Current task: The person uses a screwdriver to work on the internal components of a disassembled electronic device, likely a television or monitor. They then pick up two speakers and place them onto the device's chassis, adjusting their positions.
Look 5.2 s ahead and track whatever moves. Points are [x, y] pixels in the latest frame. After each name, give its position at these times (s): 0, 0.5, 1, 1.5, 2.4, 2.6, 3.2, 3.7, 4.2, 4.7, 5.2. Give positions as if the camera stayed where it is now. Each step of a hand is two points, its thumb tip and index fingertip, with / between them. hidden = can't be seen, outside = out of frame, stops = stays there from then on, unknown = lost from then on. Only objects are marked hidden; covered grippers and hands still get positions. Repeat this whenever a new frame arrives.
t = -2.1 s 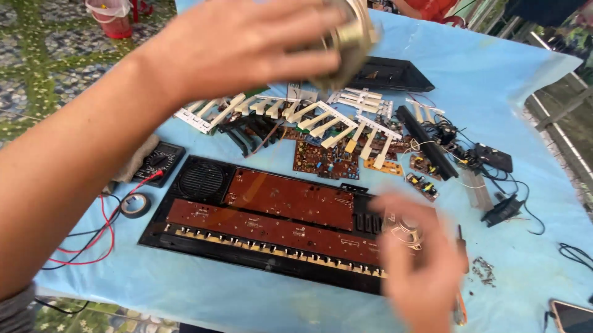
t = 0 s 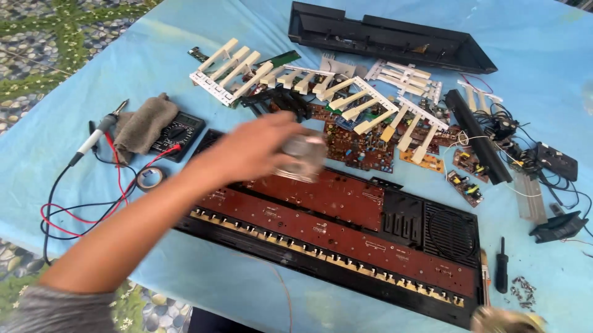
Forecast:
round metal-framed speaker: [300, 155] [220, 163] [212, 164] [212, 164] [212, 164] [212, 164] hidden hidden hidden hidden hidden
round metal-framed speaker with yellow wire: [500, 322] [484, 277] [459, 235] [455, 236] [455, 227] [453, 226] [453, 227] [454, 227] [456, 225] [471, 226] [465, 227]
left hand: [300, 167]/[302, 138] [210, 168]/[223, 148] [311, 251]/[322, 218] [319, 275]/[330, 240] [435, 227]/[450, 198] [429, 240]/[452, 201] [425, 239]/[454, 202] [425, 236]/[456, 202] [423, 235]/[456, 202] [433, 223]/[460, 199] [431, 226]/[463, 206]
right hand: outside/[533, 317] [480, 304]/[504, 265] [455, 244]/[471, 222] [454, 245]/[456, 218] [455, 243]/[462, 212] [454, 242]/[464, 213] [454, 240]/[465, 213] [454, 240]/[466, 212] [454, 239]/[467, 211] [469, 238]/[482, 215] [468, 240]/[472, 216]

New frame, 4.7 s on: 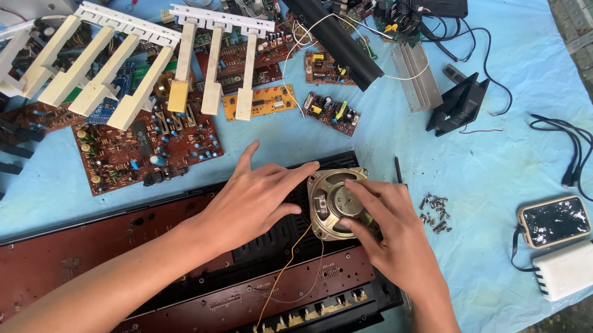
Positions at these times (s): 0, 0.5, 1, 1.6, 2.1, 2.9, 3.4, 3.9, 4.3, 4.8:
round metal-framed speaker with yellow wire: [340, 203] [334, 208] [329, 206] [331, 207] [331, 207] [319, 211] [325, 208] [322, 211] [337, 215] [331, 206]
left hand: [298, 214]/[314, 166] [298, 219]/[320, 177] [296, 219]/[319, 174] [297, 220]/[316, 166] [298, 221]/[315, 164] [295, 238]/[309, 153] [309, 244]/[315, 167] [303, 241]/[314, 164] [288, 225]/[312, 168] [263, 193]/[301, 162]
right hand: [343, 223]/[347, 182] [341, 231]/[334, 191] [337, 225]/[331, 188] [335, 230]/[345, 177] [324, 225]/[347, 196] [339, 227]/[331, 185] [401, 195]/[386, 183] [335, 225]/[317, 187] [333, 234]/[337, 195] [320, 208]/[352, 199]

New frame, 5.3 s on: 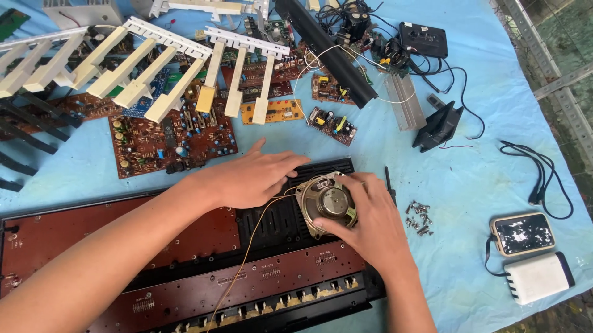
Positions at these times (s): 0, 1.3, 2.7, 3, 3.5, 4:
left hand: [281, 179]/[306, 163] [303, 205]/[325, 158] [297, 194]/[328, 152] [288, 186]/[326, 154] [354, 226]/[329, 187] [325, 210]/[325, 182]
right hand: [320, 219]/[337, 182] [325, 211]/[330, 183] [394, 188]/[374, 171] [403, 185]/[378, 173] [398, 184]/[406, 223] [406, 181]/[411, 223]

